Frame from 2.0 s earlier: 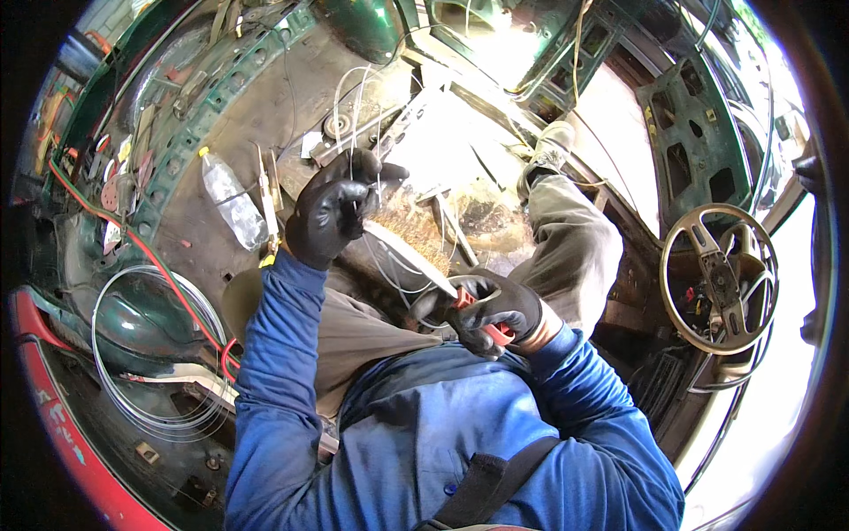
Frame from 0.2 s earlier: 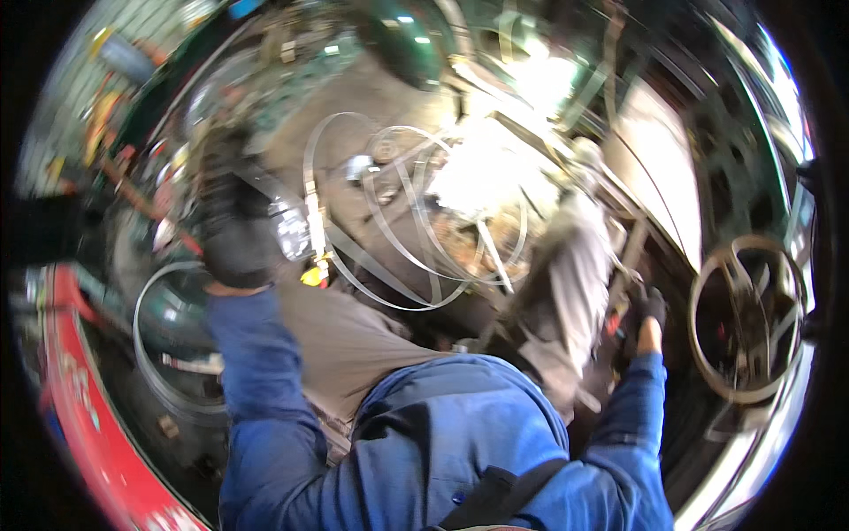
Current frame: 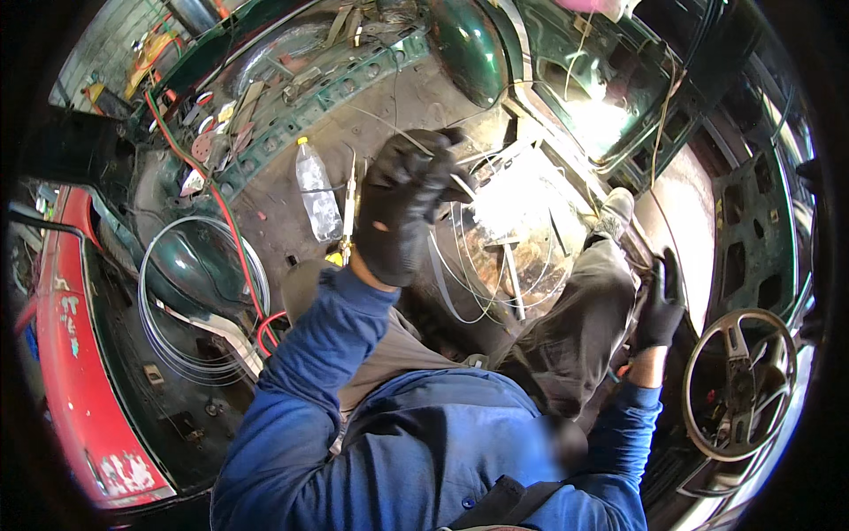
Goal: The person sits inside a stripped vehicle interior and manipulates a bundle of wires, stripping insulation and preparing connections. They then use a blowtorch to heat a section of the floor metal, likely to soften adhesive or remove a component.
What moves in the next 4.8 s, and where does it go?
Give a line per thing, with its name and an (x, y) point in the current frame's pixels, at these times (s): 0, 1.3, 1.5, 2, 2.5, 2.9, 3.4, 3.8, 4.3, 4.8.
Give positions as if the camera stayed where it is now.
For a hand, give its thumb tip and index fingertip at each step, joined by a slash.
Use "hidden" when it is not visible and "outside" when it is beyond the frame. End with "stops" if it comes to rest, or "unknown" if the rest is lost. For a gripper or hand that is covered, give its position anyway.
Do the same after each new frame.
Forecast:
thin silver wire bundle: (471, 232) (485, 191) (492, 181) (505, 202) (500, 186) (466, 159) (448, 141) (436, 144) (483, 165) (484, 181)
left hand: (433, 162)/(431, 141) (295, 150)/(325, 130) (304, 152)/(332, 134) (429, 162)/(443, 173) (439, 117)/(456, 124) (357, 94)/(376, 83) (301, 99)/(312, 85) (274, 113)/(280, 105) (410, 135)/(418, 142) (465, 167)/(466, 173)
right hand: (653, 278)/(660, 259) (574, 156)/(567, 141) (560, 130)/(552, 116) (553, 150)/(541, 141) (547, 127)/(539, 114) (518, 140)/(506, 114) (490, 160)/(479, 143) (489, 169)/(479, 160) (561, 137)/(548, 123) (547, 142)/(535, 130)

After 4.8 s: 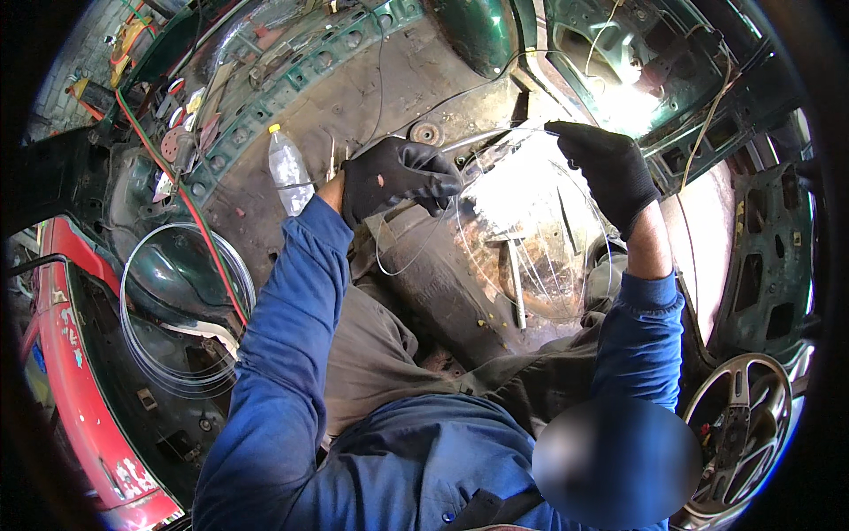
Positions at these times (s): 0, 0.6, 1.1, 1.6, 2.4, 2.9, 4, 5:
thin silver wire bundle: (478, 199) (458, 174) (413, 160) (415, 140) (479, 205) (468, 197) (471, 189) (473, 220)
left hand: (451, 183)/(455, 186) (395, 103)/(412, 107) (301, 95)/(315, 89) (265, 102)/(280, 95) (454, 195)/(457, 191) (429, 138)/(440, 157) (427, 153)/(418, 113) (465, 245)/(471, 218)
right hand: (567, 147)/(551, 129) (544, 156)/(526, 122) (453, 208)/(438, 169) (505, 180)/(495, 167) (550, 180)/(537, 164) (560, 163)/(549, 143) (495, 209)/(483, 200) (493, 234)/(485, 222)

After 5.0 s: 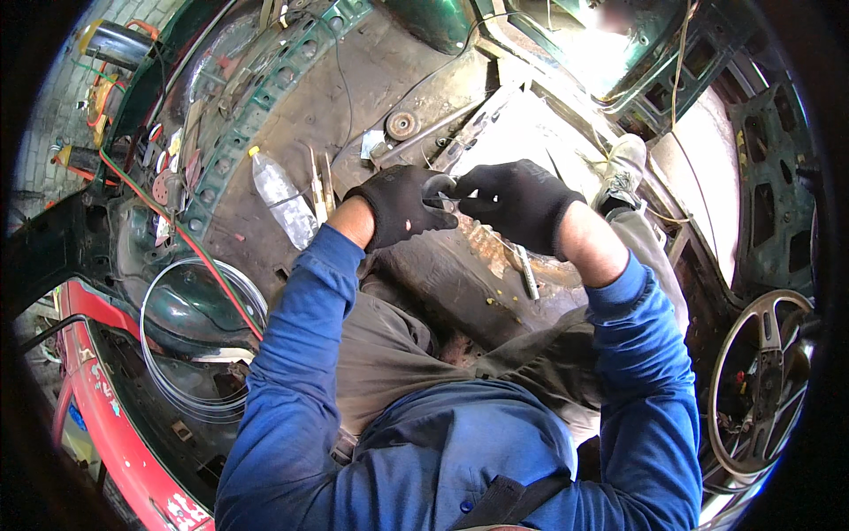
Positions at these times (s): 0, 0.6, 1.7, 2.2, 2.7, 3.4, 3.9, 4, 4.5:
thin silver wire bundle: (451, 199) (444, 213) (391, 151) (428, 189) (413, 185) (366, 143) (326, 155) (319, 157) (376, 151)
left hand: (449, 226)/(451, 198) (439, 201)/(449, 207) (296, 105)/(306, 87) (444, 225)/(443, 183) (410, 192)/(409, 184) (268, 106)/(314, 85) (199, 135)/(223, 109) (208, 133)/(234, 108) (312, 120)/(285, 92)
right hand: (469, 209)/(462, 199) (524, 172)/(502, 158) (454, 169)/(449, 167) (457, 223)/(436, 213) (506, 168)/(500, 155) (522, 108)/(508, 75) (429, 199)/(413, 168) (415, 194)/(405, 171) (438, 167)/(430, 151)

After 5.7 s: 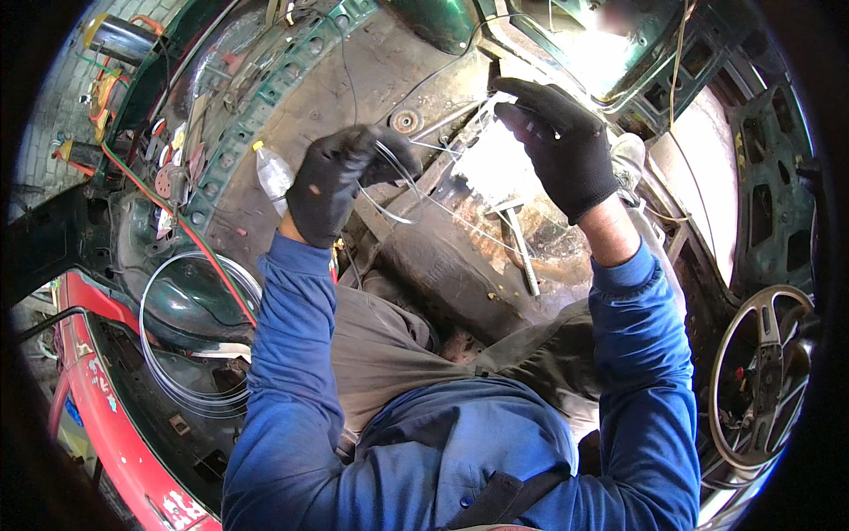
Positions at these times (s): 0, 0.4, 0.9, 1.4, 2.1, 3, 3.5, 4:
thin silver wire bundle: (405, 173) (360, 138) (406, 135) (431, 176) (354, 158) (333, 153) (258, 150) (241, 250)
left hand: (369, 136)/(398, 142) (259, 107)/(299, 85) (334, 118)/(330, 98) (438, 196)/(429, 177) (233, 124)/(283, 85) (212, 123)/(256, 93) (123, 160)/(148, 110) (116, 234)/(126, 191)
right hand: (501, 119)/(495, 94) (439, 173)/(429, 134) (476, 154)/(465, 141) (455, 190)/(449, 172) (463, 156)/(447, 120) (436, 212)/(413, 168) (409, 311)/(390, 265) (401, 295)/(376, 223)

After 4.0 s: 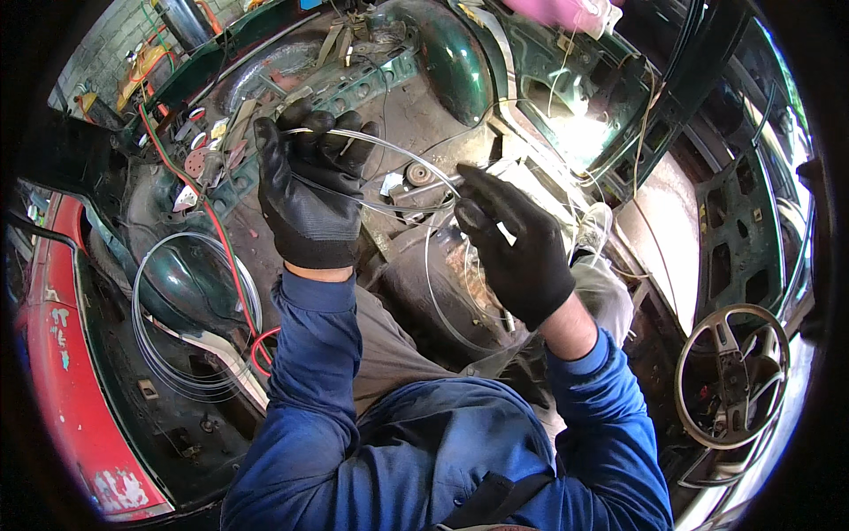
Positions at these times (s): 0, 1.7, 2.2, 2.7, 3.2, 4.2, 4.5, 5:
thin silver wire bundle: (378, 173) (388, 190) (363, 155) (410, 189) (415, 198) (433, 190) (409, 234) (407, 223)
left hand: (250, 135)/(291, 107) (383, 191)/(401, 194) (268, 131)/(306, 108) (394, 168)/(353, 104) (415, 218)/(418, 208) (364, 150)/(336, 102) (416, 253)/(427, 222) (385, 198)/(407, 206)
right hand: (464, 225)/(462, 178) (498, 137)/(486, 126) (443, 199)/(439, 178) (464, 186)/(452, 175) (470, 182)/(466, 169) (481, 197)/(463, 180) (426, 252)/(415, 244) (474, 168)/(469, 157)

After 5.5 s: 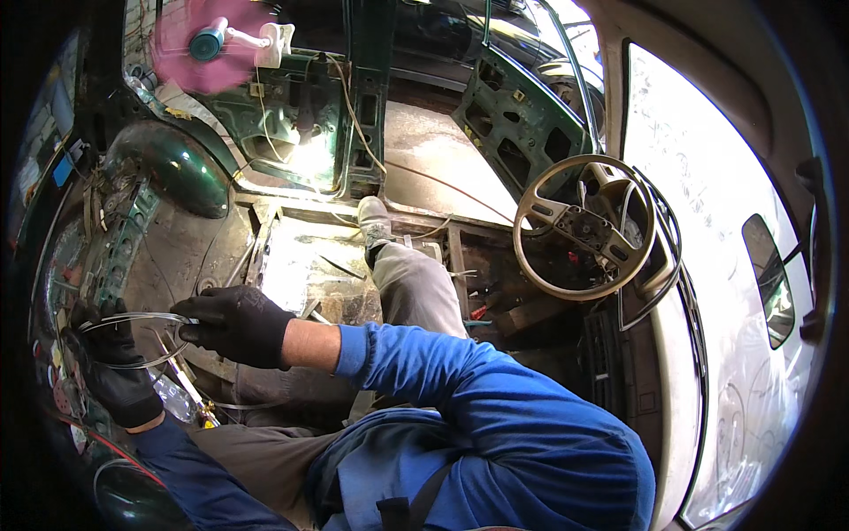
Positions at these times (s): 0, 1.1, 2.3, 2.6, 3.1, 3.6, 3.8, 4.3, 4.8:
thin silver wire bundle: (139, 339) (227, 327) (201, 322) (216, 325) (221, 369) (173, 333) (168, 337) (188, 327) (250, 342)
left hand: (71, 340)/(78, 303) (216, 350)/(223, 346) (168, 349)/(134, 321) (254, 368)/(226, 312) (239, 358)/(240, 345) (105, 327)/(124, 295) (95, 333)/(113, 306) (127, 325)/(143, 302) (270, 356)/(255, 322)
right hand: (190, 337)/(184, 316) (222, 325)/(220, 316) (246, 324)/(237, 319) (255, 362)/(244, 358) (232, 315)/(227, 302) (233, 335)/(215, 313) (235, 351)/(224, 336) (241, 327)/(238, 332) (274, 354)/(255, 355)

